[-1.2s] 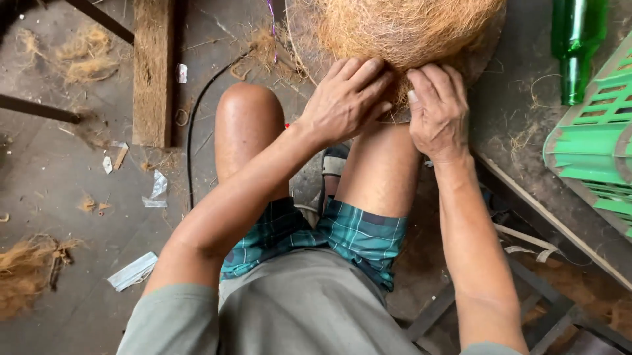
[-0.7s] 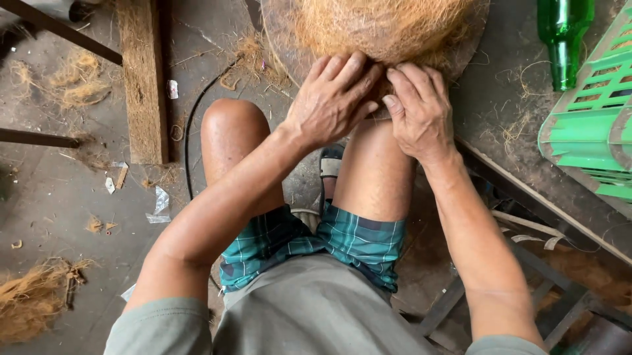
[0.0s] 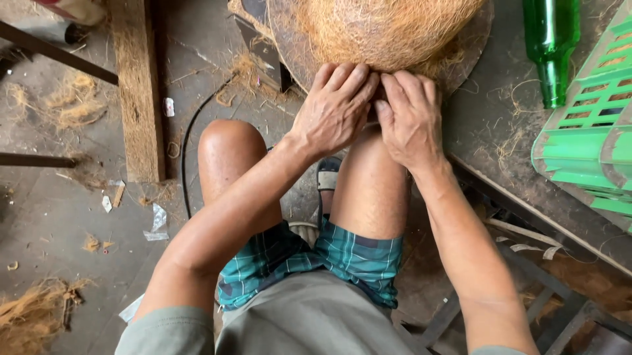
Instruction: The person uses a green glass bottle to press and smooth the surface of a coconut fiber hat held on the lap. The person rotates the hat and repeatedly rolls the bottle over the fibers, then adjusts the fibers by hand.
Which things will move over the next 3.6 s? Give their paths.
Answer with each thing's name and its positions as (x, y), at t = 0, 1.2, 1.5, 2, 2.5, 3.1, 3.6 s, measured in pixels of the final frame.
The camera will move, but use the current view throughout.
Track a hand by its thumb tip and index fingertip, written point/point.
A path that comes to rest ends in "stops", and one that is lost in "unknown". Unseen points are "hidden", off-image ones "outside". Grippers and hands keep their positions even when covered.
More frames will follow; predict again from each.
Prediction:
coconut fiber hat on round wooden mold: (383, 35) (385, 26) (380, 26) (362, 20) (340, 15) (348, 33) (345, 24)
left hand: (371, 102)/(376, 71) (391, 110)/(403, 72) (399, 100)/(400, 66) (370, 95)/(373, 58) (345, 96)/(347, 57) (347, 96)/(350, 60) (343, 98)/(350, 62)
right hand: (383, 100)/(388, 71) (413, 81)/(407, 62) (418, 78)/(416, 59) (397, 91)/(396, 69) (398, 80)/(410, 60) (363, 84)/(356, 62) (364, 83)/(353, 57)

